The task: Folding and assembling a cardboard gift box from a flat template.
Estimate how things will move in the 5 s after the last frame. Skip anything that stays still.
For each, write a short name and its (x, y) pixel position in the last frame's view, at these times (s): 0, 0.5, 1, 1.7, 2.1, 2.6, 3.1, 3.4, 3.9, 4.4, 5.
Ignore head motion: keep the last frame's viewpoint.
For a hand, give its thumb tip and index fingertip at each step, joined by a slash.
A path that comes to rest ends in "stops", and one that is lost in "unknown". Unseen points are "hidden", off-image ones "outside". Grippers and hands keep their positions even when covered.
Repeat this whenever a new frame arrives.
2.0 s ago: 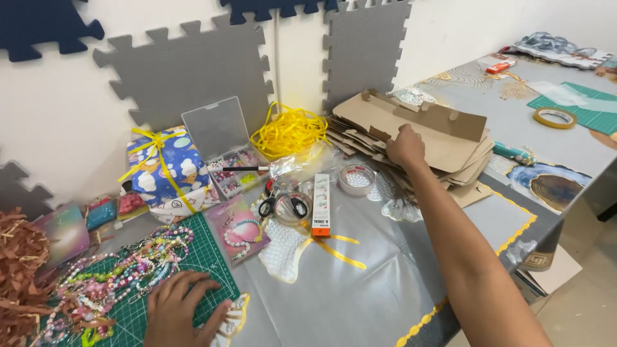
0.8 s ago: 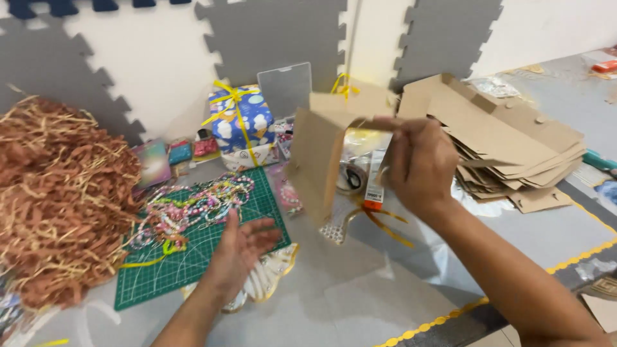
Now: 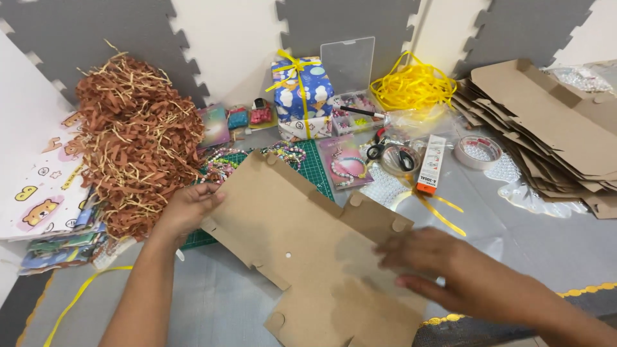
brown cardboard box template: (313, 255) (307, 253) (306, 251) (304, 249) (304, 248) (306, 245) (311, 236) (337, 240) (301, 235) (302, 234) (301, 220)
left hand: (221, 198)/(225, 194) (224, 205)/(230, 196) (276, 232)/(260, 189) (252, 217)/(236, 191) (226, 222)/(210, 187) (233, 208)/(232, 192) (223, 196)/(225, 187) (265, 210)/(258, 191) (214, 231)/(240, 195) (251, 345)/(275, 295) (250, 293)/(250, 279)
right hand: (402, 285)/(389, 273) (380, 240)/(361, 231) (325, 225)/(316, 198) (347, 220)/(340, 191) (343, 204)/(340, 186) (336, 219)/(343, 204) (345, 206)/(351, 198) (368, 207)/(370, 206) (342, 206)/(340, 181) (415, 335)/(355, 273) (383, 259)/(379, 251)

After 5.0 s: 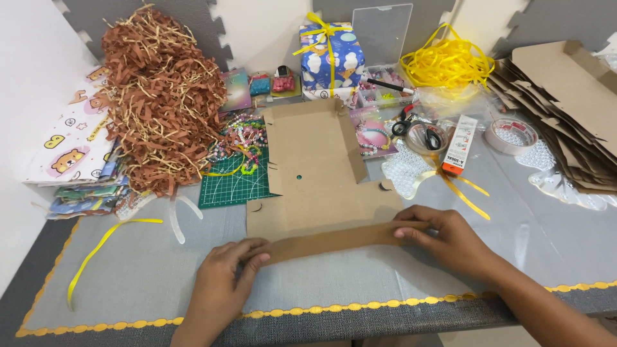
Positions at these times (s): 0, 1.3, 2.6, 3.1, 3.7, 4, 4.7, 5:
brown cardboard box template: (318, 193) (315, 194) (317, 188) (323, 188) (314, 189) (311, 187) (311, 192) (297, 203)
left hand: (265, 260)/(264, 247) (290, 309)/(283, 269) (278, 274)/(266, 221) (286, 253)/(271, 197) (348, 288)/(338, 226) (339, 285)/(327, 221) (288, 270)/(269, 219) (286, 306)/(289, 296)
right hand: (398, 237)/(394, 230) (403, 284)/(374, 245) (378, 306)/(379, 224) (408, 245)/(406, 217) (376, 255)/(373, 221) (360, 301)/(358, 224) (390, 245)/(365, 206) (402, 226)/(390, 226)

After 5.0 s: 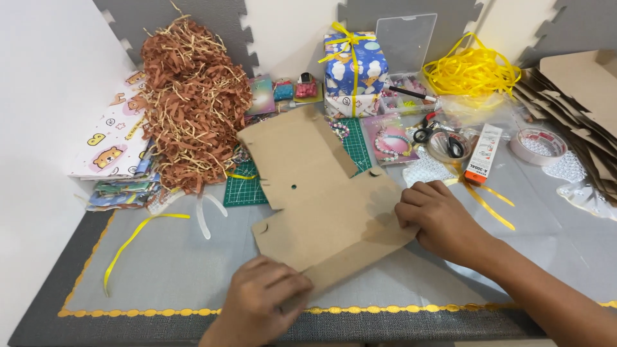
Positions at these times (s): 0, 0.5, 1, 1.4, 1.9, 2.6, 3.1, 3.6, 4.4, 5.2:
brown cardboard box template: (318, 198) (323, 210) (329, 202) (309, 203) (302, 201) (300, 201) (299, 201) (293, 190) (293, 185) (295, 192)
left hand: (303, 298)/(307, 288) (371, 318)/(361, 290) (299, 246)/(304, 222) (282, 237)/(294, 221) (379, 267)/(377, 225) (384, 286)/(371, 227) (317, 292)/(352, 208) (319, 227)/(332, 207) (309, 209)/(312, 185) (352, 269)/(329, 235)
right hand: (422, 226)/(410, 226) (386, 294)/(372, 271) (409, 247)/(400, 234) (406, 258)/(393, 236) (390, 231)/(402, 184) (401, 230)/(402, 202) (418, 216)/(405, 206) (373, 255)/(367, 223) (371, 229)/(355, 209) (365, 245)/(348, 229)

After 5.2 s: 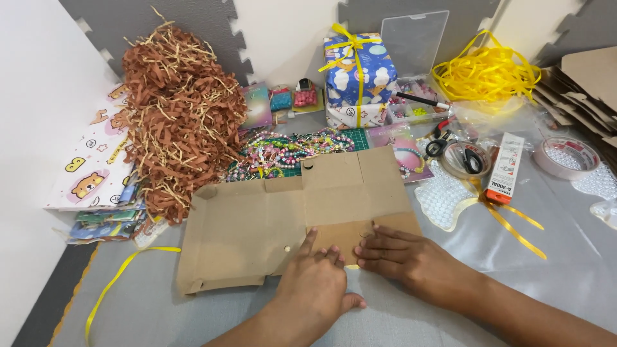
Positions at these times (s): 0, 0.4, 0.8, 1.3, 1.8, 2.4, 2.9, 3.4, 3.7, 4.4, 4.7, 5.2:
brown cardboard box template: (299, 220) (296, 220) (296, 219) (296, 217) (299, 221) (299, 217) (310, 211) (315, 210) (315, 213) (318, 210) stops
left hand: (366, 304)/(338, 263) (361, 310)/(332, 265) (344, 307)/(310, 271) (281, 275)/(286, 260) (279, 283)/(281, 250) (265, 269)/(270, 247) (239, 303)/(254, 254) (253, 269)/(251, 242) (264, 277)/(252, 236) (221, 279)/(238, 233) (216, 273)/(222, 238) (202, 276)/(210, 267)
right hand: (381, 282)/(360, 262) (382, 267)/(373, 258) (393, 261)/(378, 254) (396, 263)/(372, 250) (320, 288)/(304, 276) (327, 283)/(305, 268) (323, 269)/(314, 254) (299, 282)/(281, 262) (300, 286)/(271, 267) (303, 277)/(279, 265) (303, 277)/(280, 266) (302, 275)/(286, 263)

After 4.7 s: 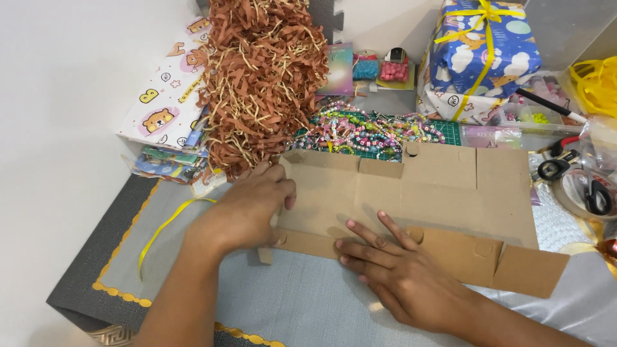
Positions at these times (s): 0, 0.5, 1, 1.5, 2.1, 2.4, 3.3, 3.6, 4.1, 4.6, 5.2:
brown cardboard box template: (400, 212) (406, 212) (408, 213) (407, 212) (413, 208) (409, 205) (409, 213) (405, 227) (405, 286) (467, 228) (455, 241)
left hand: (270, 244)/(283, 210) (256, 244)/(265, 236) (270, 250)/(265, 231) (261, 246)/(250, 221) (337, 229)/(340, 201) (375, 222)/(381, 173) (396, 284)/(411, 242) (371, 295)/(385, 294) outside/(378, 333) (375, 258)/(388, 240) (373, 251)/(389, 232)
right hand: (367, 281)/(342, 261) (365, 278)/(350, 259) (364, 280)/(350, 261) (365, 281)/(350, 259) (365, 283)/(349, 252) (370, 334)/(359, 246) (492, 178)/(502, 141) (471, 198)/(486, 172) (482, 239)/(483, 243) (577, 199)/(562, 190) (556, 227)/(517, 226)

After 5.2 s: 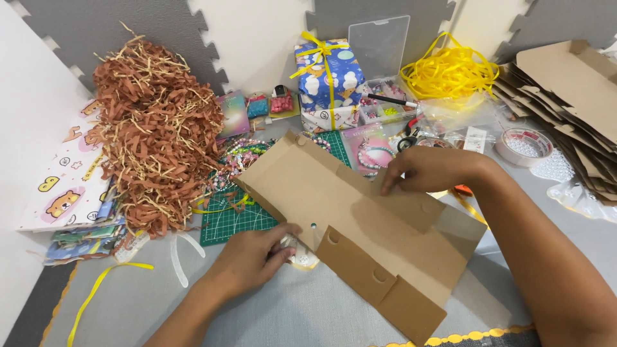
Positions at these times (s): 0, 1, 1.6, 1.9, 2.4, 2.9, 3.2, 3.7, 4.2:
brown cardboard box template: (352, 222) (342, 225) (345, 236) (350, 216) (348, 203) (353, 198) (352, 197) (347, 199) (342, 197)
left hand: (289, 251)/(297, 232) (244, 238)/(243, 173) (239, 208)/(231, 191) (258, 212)/(252, 202) (267, 272)/(274, 267) (271, 295)/(280, 268) (289, 263)/(282, 231) (291, 241)/(287, 231) (287, 240)/(284, 231)
right hand: (407, 187)/(388, 195) (355, 255)/(376, 250) (399, 307)/(356, 275) (379, 285)/(337, 226) (367, 234)/(340, 216) (361, 214)/(352, 209) (358, 219)/(354, 217) (346, 219)/(348, 221) (338, 232)/(341, 219)

